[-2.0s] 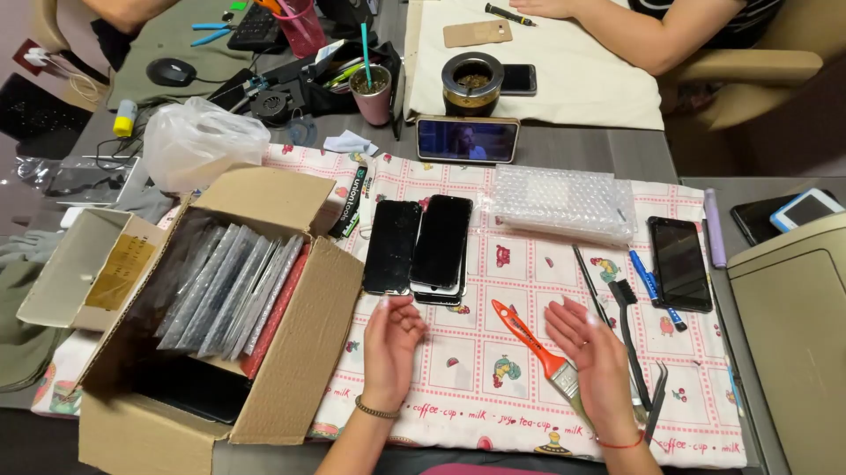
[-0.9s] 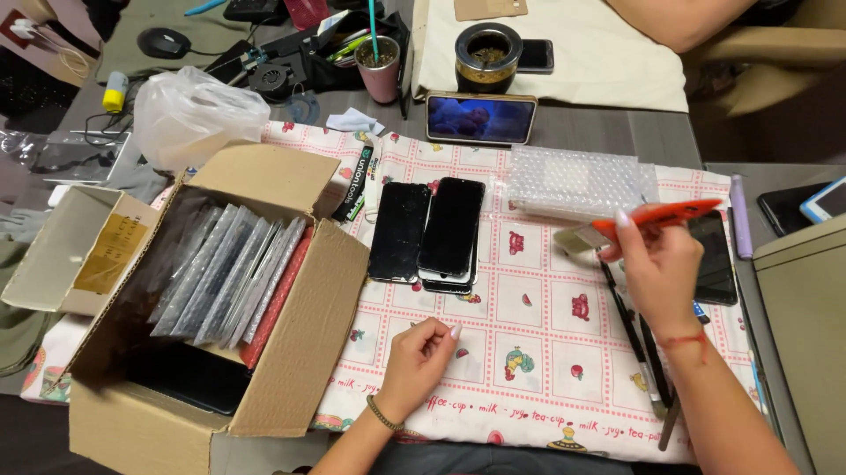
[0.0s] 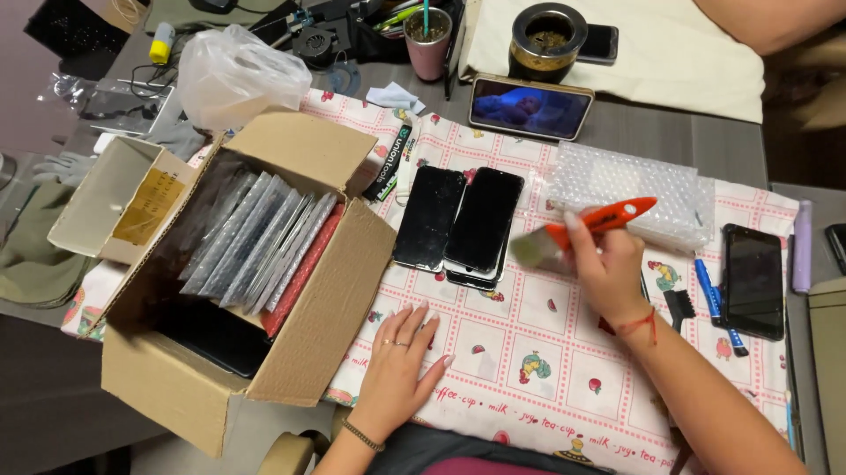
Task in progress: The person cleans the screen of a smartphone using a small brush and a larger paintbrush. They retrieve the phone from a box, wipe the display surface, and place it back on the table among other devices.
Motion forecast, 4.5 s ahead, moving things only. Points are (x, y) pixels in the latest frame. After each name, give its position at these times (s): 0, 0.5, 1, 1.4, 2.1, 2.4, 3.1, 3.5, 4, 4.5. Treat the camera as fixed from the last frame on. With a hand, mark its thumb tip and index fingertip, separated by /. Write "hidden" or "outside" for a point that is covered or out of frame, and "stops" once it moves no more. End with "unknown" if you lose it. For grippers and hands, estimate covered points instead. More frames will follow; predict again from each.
orange-handled paintbrush: (579, 230) (616, 238) (566, 338) (513, 376) (509, 403) (622, 338) (511, 418) (563, 370) (587, 352) (629, 334)
left hand: (448, 359)/(438, 322) (448, 356)/(437, 315) (447, 358)/(436, 317) (424, 349)/(435, 317) (417, 347)/(432, 321) (416, 348)/(432, 321) (398, 367)/(394, 340) (401, 366)/(398, 344) (397, 367)/(400, 347) (401, 368)/(402, 350)
right hand: (571, 219)/(564, 245) (613, 227)/(600, 253) (563, 325)/(554, 339) (505, 374)/(499, 391) (505, 396)/(492, 406) (609, 330)/(598, 333) (518, 415)/(505, 419) (562, 367)/(555, 369) (589, 349)/(580, 348) (632, 328)/(626, 330)

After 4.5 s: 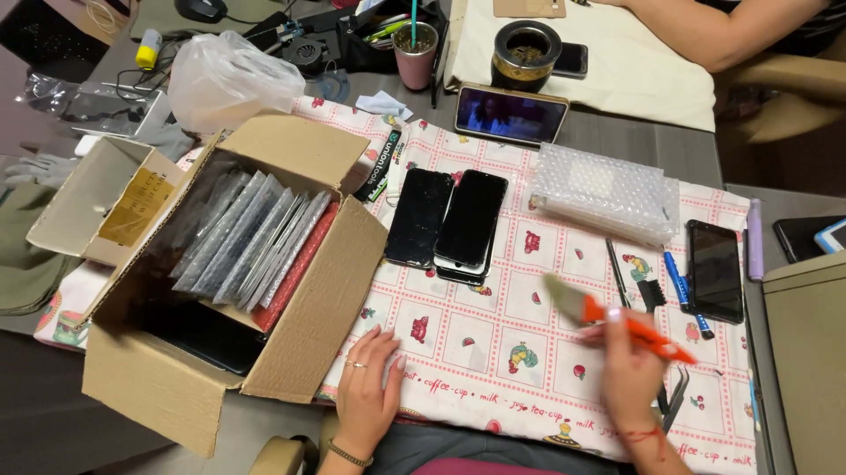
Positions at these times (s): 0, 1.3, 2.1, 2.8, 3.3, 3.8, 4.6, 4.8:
orange-handled paintbrush: (612, 319) (429, 414) (492, 335) (591, 280) (586, 317) (589, 385) (648, 333) (514, 430)
left hand: (398, 361)/(399, 344) (338, 365)/(369, 331) (344, 359)/(371, 345) (346, 357)/(375, 352) (347, 355)/(376, 354) (359, 353)/(384, 358) (366, 355)/(388, 363) (366, 354)/(386, 363)
right hand: (615, 314)/(609, 317) (426, 415)/(424, 426) (486, 340)/(481, 336) (586, 277)/(582, 281) (581, 325)/(567, 315) (585, 394)/(561, 387) (637, 337)/(634, 328) (508, 450)/(495, 426)

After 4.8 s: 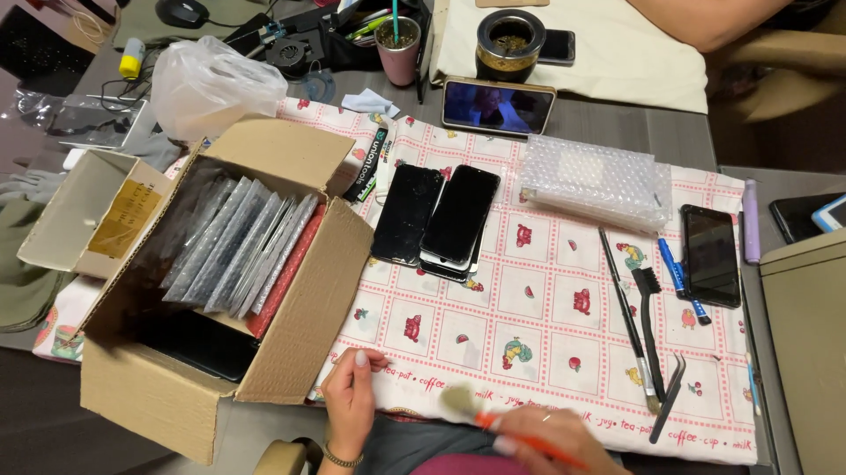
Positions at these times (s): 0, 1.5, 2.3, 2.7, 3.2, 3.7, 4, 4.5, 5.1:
orange-handled paintbrush: (509, 426) (613, 334) (616, 377) (646, 323) (468, 439) (440, 406) (425, 353) (389, 377) (572, 322)
left hand: (360, 355)/(381, 363) (372, 359)/(387, 367) (375, 360)/(388, 367) (434, 371)/(428, 347) (439, 451)/(452, 450) (404, 453)/(408, 449) (409, 430)/(384, 461) (414, 421)/(384, 450) (402, 425)/(370, 458)
right hand: (503, 447)/(490, 424) (608, 324)/(608, 343) (598, 365)/(610, 401) (634, 306)/(630, 330) (449, 433)/(462, 446) (446, 368)/(447, 400) (431, 343)/(437, 353) (402, 361)/(407, 391) (589, 328)/(584, 328)

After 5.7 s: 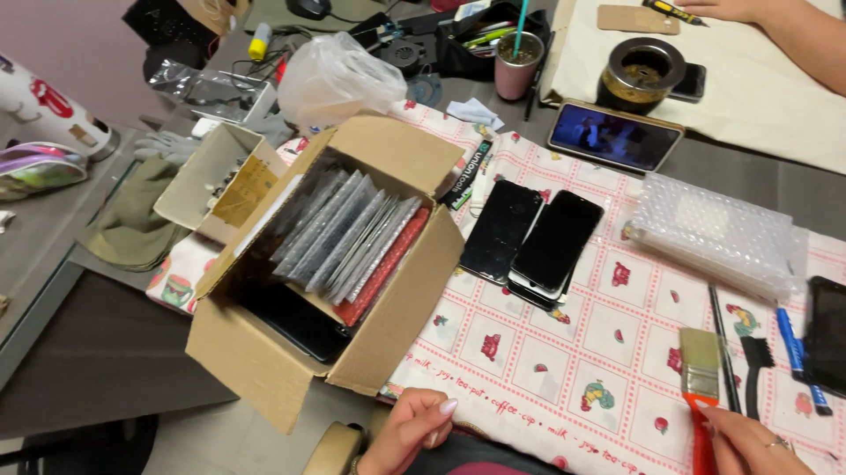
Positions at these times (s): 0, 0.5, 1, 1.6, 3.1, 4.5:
stack of bagged phone screens: (373, 248) (373, 248) (373, 248) (373, 248) (382, 228) (295, 195)
left hand: (456, 405)/(427, 436) (375, 294)/(368, 278) (346, 324)/(393, 281) (361, 317)/(390, 274) (396, 277)/(367, 249) (274, 182)/(307, 179)
right hand: (724, 434)/(699, 404) (681, 386)/(665, 369) (614, 415)/(597, 401) (607, 403)/(585, 396) (605, 401)/(584, 395) (597, 408)/(580, 396)

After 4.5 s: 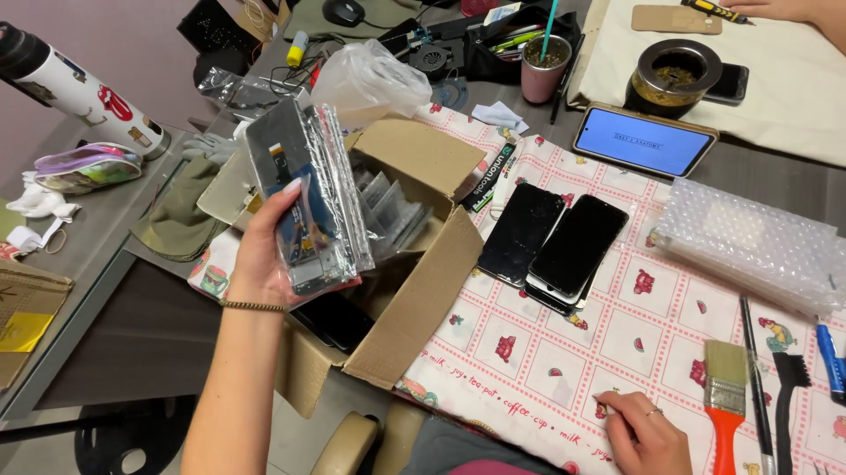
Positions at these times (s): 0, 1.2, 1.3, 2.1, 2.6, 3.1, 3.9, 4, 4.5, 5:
stack of bagged phone screens: (320, 198) (523, 376) (502, 360) (482, 327) (466, 325) (458, 319) (478, 341) stops
black phone screen with flex cable: (293, 195) (515, 364) (498, 352) (481, 319) (470, 316) (461, 309) (461, 310) (462, 310) (478, 334) (626, 362)
clear plastic sleeve: (299, 201) (509, 371) (492, 356) (477, 325) (465, 322) (456, 317) (456, 321) (458, 320) (473, 336) (629, 357)
left hand: (300, 186)/(331, 183) (530, 387)/(529, 366) (513, 367)/(501, 355) (473, 317)/(453, 272) (494, 347)/(468, 275) (485, 336)/(459, 274) (448, 396)/(425, 362) (421, 394)/(415, 378) (458, 329)/(463, 327) (637, 345)/(630, 337)
right hand: (616, 414)/(599, 401) (620, 420)/(602, 406) (621, 419)/(603, 406) (622, 414)/(603, 401) (623, 414)/(604, 400) (622, 413)/(604, 399) (622, 411)/(604, 398) (628, 413)/(610, 400) (693, 435)/(700, 402) (668, 426)/(673, 387)

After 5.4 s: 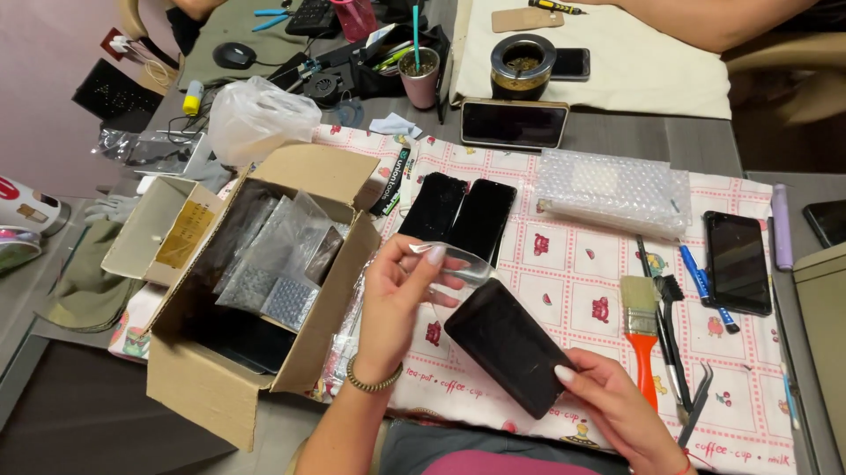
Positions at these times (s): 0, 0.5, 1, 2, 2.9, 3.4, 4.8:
black phone screen with flex cable: (510, 347) (575, 342) (603, 375) (553, 389) (520, 369) (488, 361) (516, 322)
clear plastic sleeve: (486, 323) (542, 336) (581, 372) (601, 408) hidden hidden (522, 337)
left hand: (440, 254)/(431, 263) (434, 305)/(446, 309) (460, 315)/(459, 324) (511, 369)/(522, 351) (490, 364)/(492, 337) (464, 361)/(467, 343) (472, 332)/(480, 316)
right hand: (561, 371)/(542, 360) (647, 342)/(639, 360) (678, 356)/(685, 390) (675, 391)/(660, 385) unknown

